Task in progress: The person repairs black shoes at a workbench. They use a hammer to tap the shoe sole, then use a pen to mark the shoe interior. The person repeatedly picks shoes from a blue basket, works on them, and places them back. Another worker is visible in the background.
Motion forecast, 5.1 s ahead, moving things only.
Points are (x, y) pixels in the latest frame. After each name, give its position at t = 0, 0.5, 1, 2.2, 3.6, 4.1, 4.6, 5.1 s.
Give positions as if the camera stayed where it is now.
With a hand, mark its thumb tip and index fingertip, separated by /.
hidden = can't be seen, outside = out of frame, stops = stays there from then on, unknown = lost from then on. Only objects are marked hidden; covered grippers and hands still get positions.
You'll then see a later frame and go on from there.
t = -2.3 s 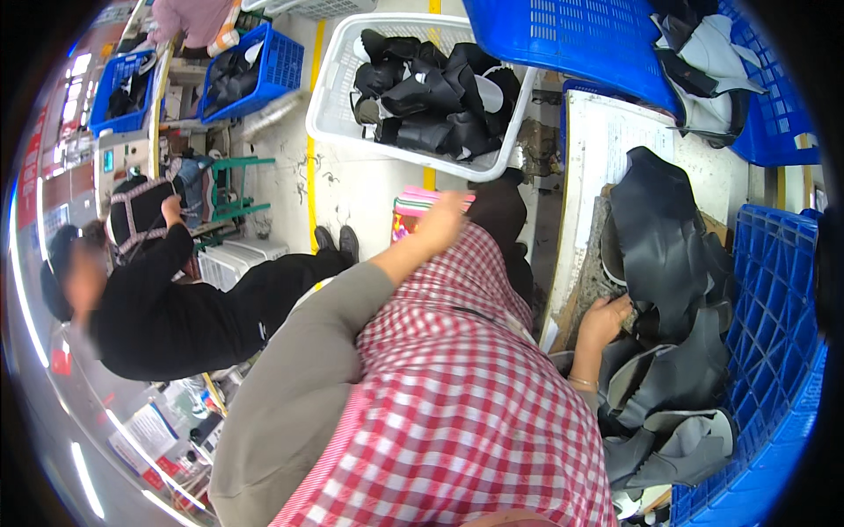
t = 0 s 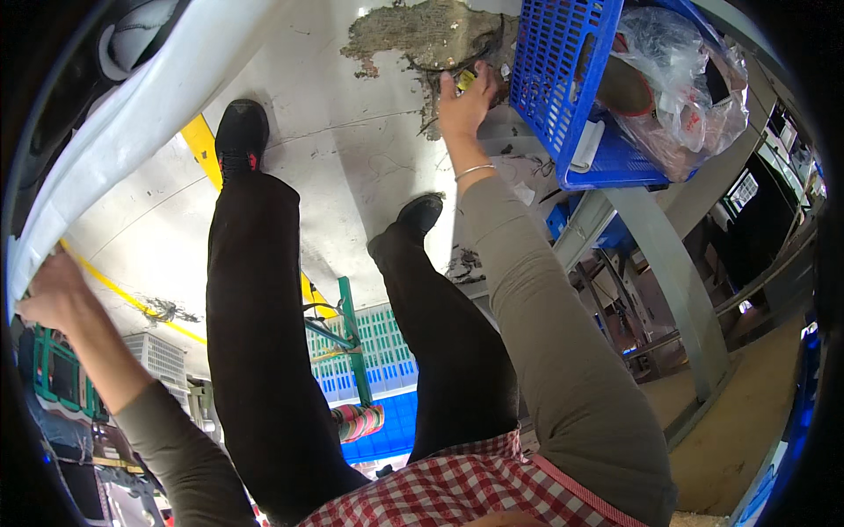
green stool with colorful cushion: (353, 395) (353, 395) (353, 395) (353, 395) (323, 415) (268, 408) (170, 430) (118, 470)
tangled black and yellow scraps: (464, 79) (307, 176) (280, 458) stops
small white scrap: (522, 192) (522, 192) (521, 184) (203, 367) hidden hidden hidden hidden
right hand: (441, 76)/(484, 62) (430, 175)/(433, 163) (511, 175)/(528, 174) (383, 301)/(390, 276) (308, 429)/(318, 390) (245, 447)/(243, 436) (153, 494)/(155, 477) (106, 504)/(107, 486)

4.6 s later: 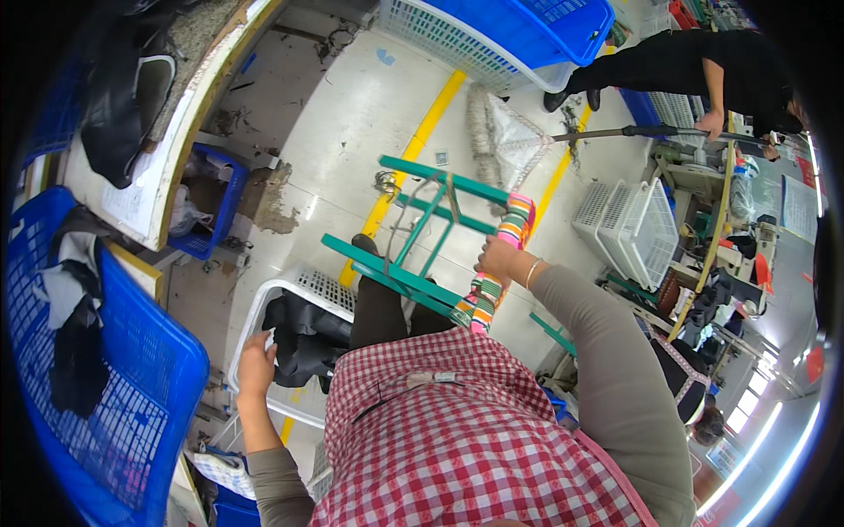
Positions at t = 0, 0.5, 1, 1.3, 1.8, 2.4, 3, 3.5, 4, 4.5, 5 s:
green stool with colorful cushion: (455, 246) (524, 298) (546, 341) (544, 338) (544, 338) (543, 324) (543, 329) (543, 325) (540, 337) (537, 340) (529, 311)
small white scrap: (269, 340) (336, 410) hidden hidden hidden hidden hidden hidden hidden hidden hidden
left hand: (273, 347)/(267, 333) (335, 415)/(327, 404) (348, 395)/(340, 381) (351, 403)/(342, 388) (357, 399)/(349, 387) (369, 399)/(361, 387) (365, 406)/(356, 395) (371, 405)/(364, 393) (378, 408)/(372, 398) (379, 407)/(372, 395) (353, 398)/(350, 390)
right hand: (505, 282)/(484, 271) (549, 338)/(534, 321) (560, 385)/(553, 366) (558, 387)/(554, 367) (557, 392)/(553, 372) (558, 386)/(556, 365) (561, 391)/(557, 369) (555, 386)/(552, 366) (554, 389)/(553, 369) (550, 388)/(546, 368) (544, 348)/(532, 328)

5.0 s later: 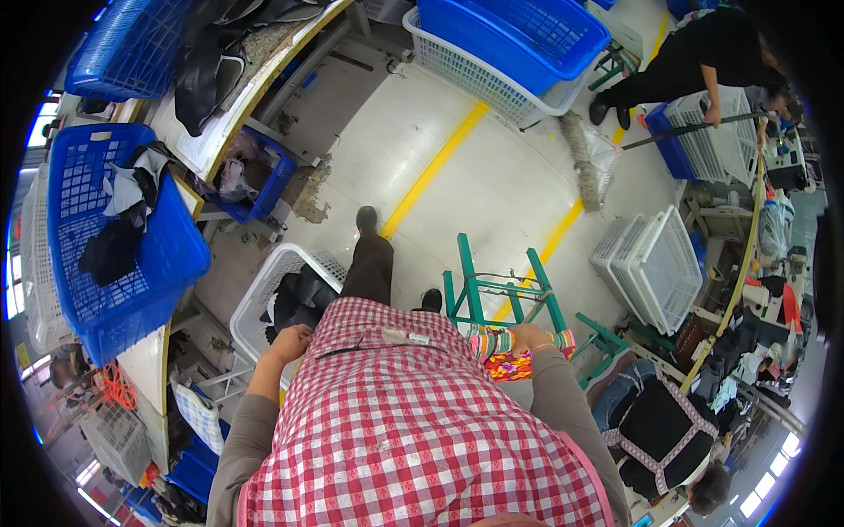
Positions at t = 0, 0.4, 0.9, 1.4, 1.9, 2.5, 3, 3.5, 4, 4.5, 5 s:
green stool with colorful cushion: (512, 320) (463, 232) (407, 134) (387, 115) (388, 113) (407, 101) (427, 116) hidden hidden hidden hidden
marking pen: hidden hidden (244, 54) (244, 54) (244, 54) (244, 54) (244, 54) (244, 54) (244, 54) (239, 45) (234, 36)
left hand: (310, 339)/(311, 333) (280, 300)/(285, 297) (272, 287)/(277, 287) (284, 251)/(286, 249) (266, 205)/(269, 201) (260, 99)/(260, 78) (266, 104)/(263, 93) (276, 91)/(265, 76) (191, 94)/(189, 86) (231, 84)/(224, 85) (233, 80)/(219, 90)
right hand: (518, 356)/(510, 335) (476, 247)/(468, 240) (395, 122)/(386, 121) (382, 114)/(387, 84) (386, 119)/(380, 90) (393, 125)/(386, 104) (416, 114)/(426, 102) (429, 82)/(419, 83) (372, 30)/(384, 33) (246, 51)/(239, 55) (233, 39)/(235, 46)

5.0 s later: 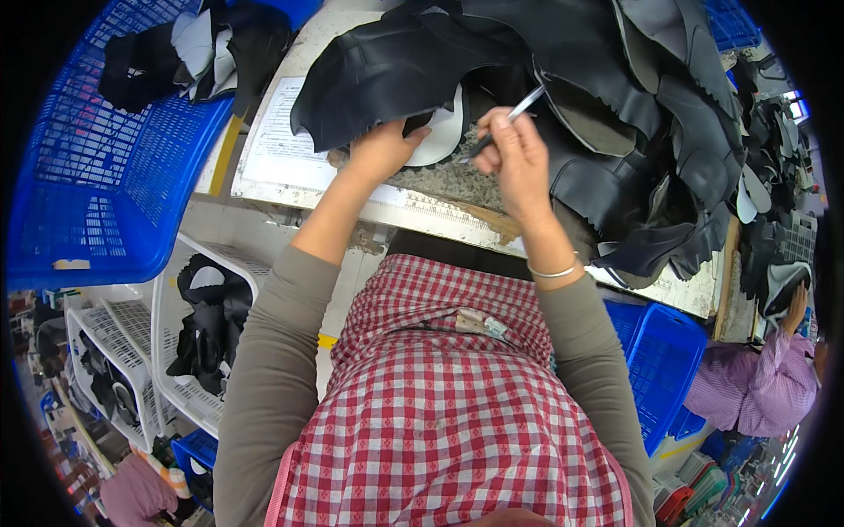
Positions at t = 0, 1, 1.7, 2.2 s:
marking pen: (508, 121) (490, 149) (504, 159) (492, 162)
black shoe upper with white heel lining: (378, 86) (384, 93) (405, 40) (390, 49)
left hand: (424, 128)/(403, 105) (432, 135)/(410, 124) (443, 90)/(429, 62) (261, 89)/(241, 82)
right hand: (501, 119)/(484, 128) (443, 142)/(459, 147) (461, 137)/(457, 141) (447, 145)/(449, 152)

